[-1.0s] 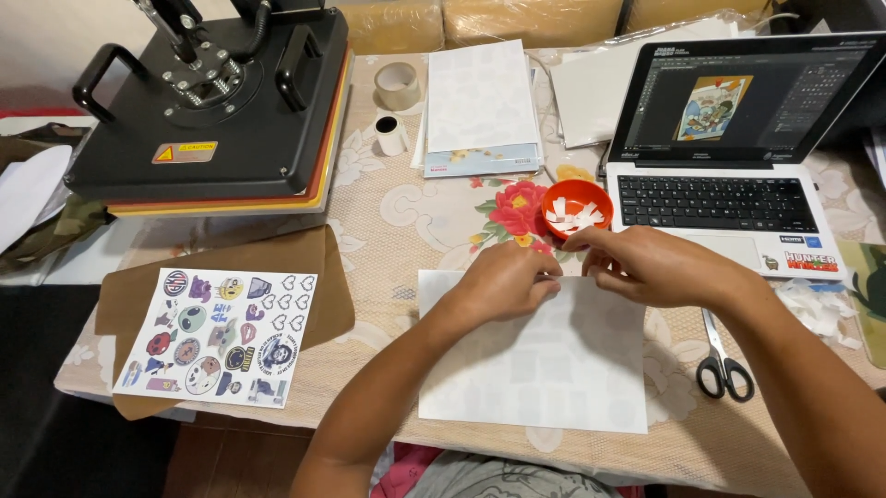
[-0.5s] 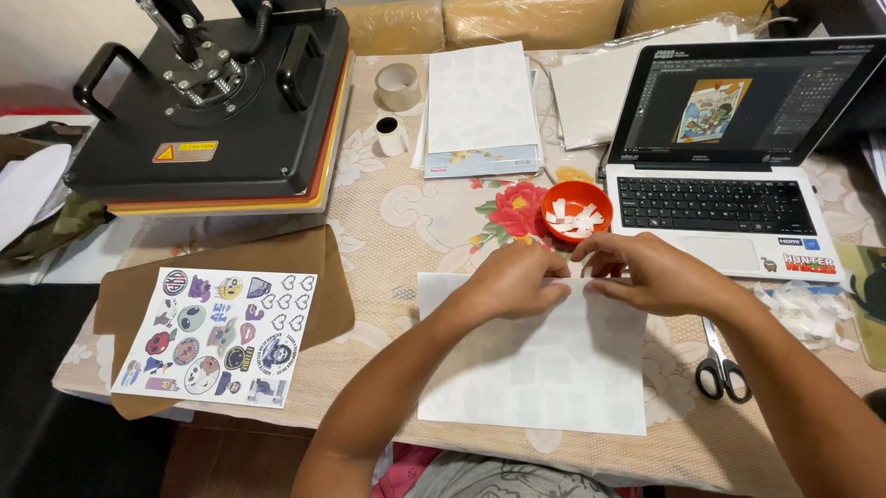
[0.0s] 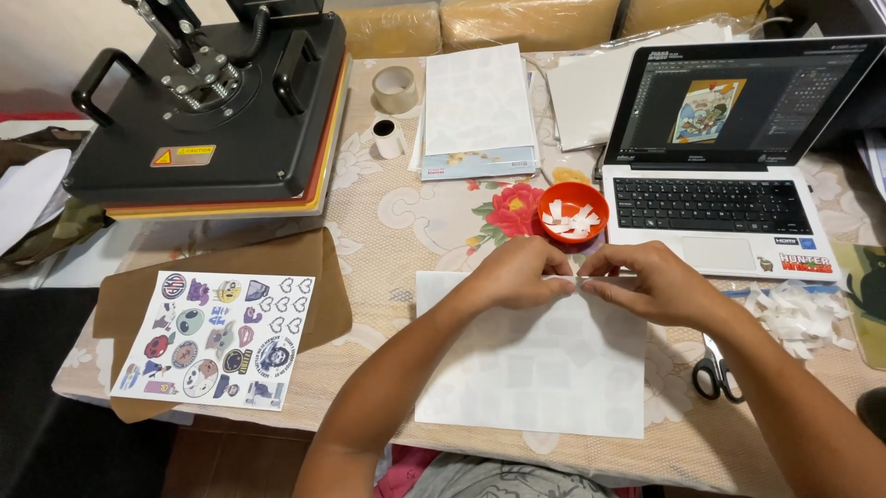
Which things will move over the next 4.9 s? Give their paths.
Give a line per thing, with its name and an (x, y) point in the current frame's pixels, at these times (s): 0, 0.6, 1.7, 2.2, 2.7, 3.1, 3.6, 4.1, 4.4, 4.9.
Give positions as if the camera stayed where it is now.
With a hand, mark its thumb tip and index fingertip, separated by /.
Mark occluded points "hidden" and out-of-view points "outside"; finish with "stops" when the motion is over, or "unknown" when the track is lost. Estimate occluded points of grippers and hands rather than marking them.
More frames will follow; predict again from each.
white sheet with faint sticker outlines: (530, 351) (531, 345) (538, 344) (539, 337) (519, 290) (511, 254) (515, 219) (521, 192) (511, 206) (492, 228)
left hand: (570, 293)/(571, 284) (567, 281)/(567, 276) (496, 284)/(485, 279) (512, 281)/(499, 282) (482, 257)/(461, 265) (447, 217)/(435, 230) (432, 200)/(425, 208) (431, 175)/(424, 176) (434, 191)/(429, 189) (428, 214)/(431, 201)
right hand: (587, 292)/(578, 279) (591, 315)/(586, 299) (586, 284)/(582, 274) (591, 281)/(583, 264) (623, 284)/(606, 263) (614, 264)/(607, 253) (639, 239)/(641, 220) (588, 252)/(593, 236) (587, 237)/(590, 222) (572, 237)/(570, 218)

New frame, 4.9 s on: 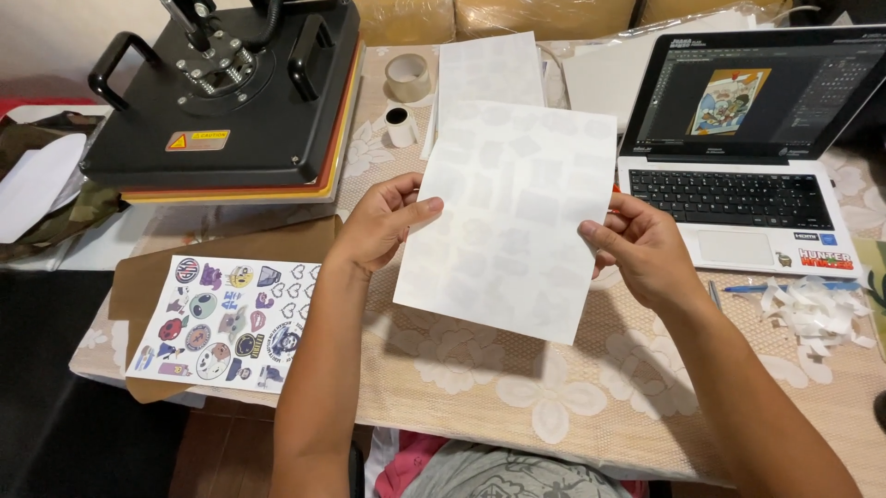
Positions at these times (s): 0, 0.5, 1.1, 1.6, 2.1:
white sheet with faint sticker outlines: (507, 217) (503, 197) (492, 171) (558, 282) (521, 315)
left hand: (443, 201)/(445, 188) (439, 196)/(439, 177) (458, 266)/(434, 252) (313, 281)/(359, 244) (473, 253)/(472, 228)
right hand: (587, 228)/(585, 209) (577, 238)/(577, 210) (603, 261)/(616, 246) (629, 207)/(608, 183) (519, 219)/(509, 219)

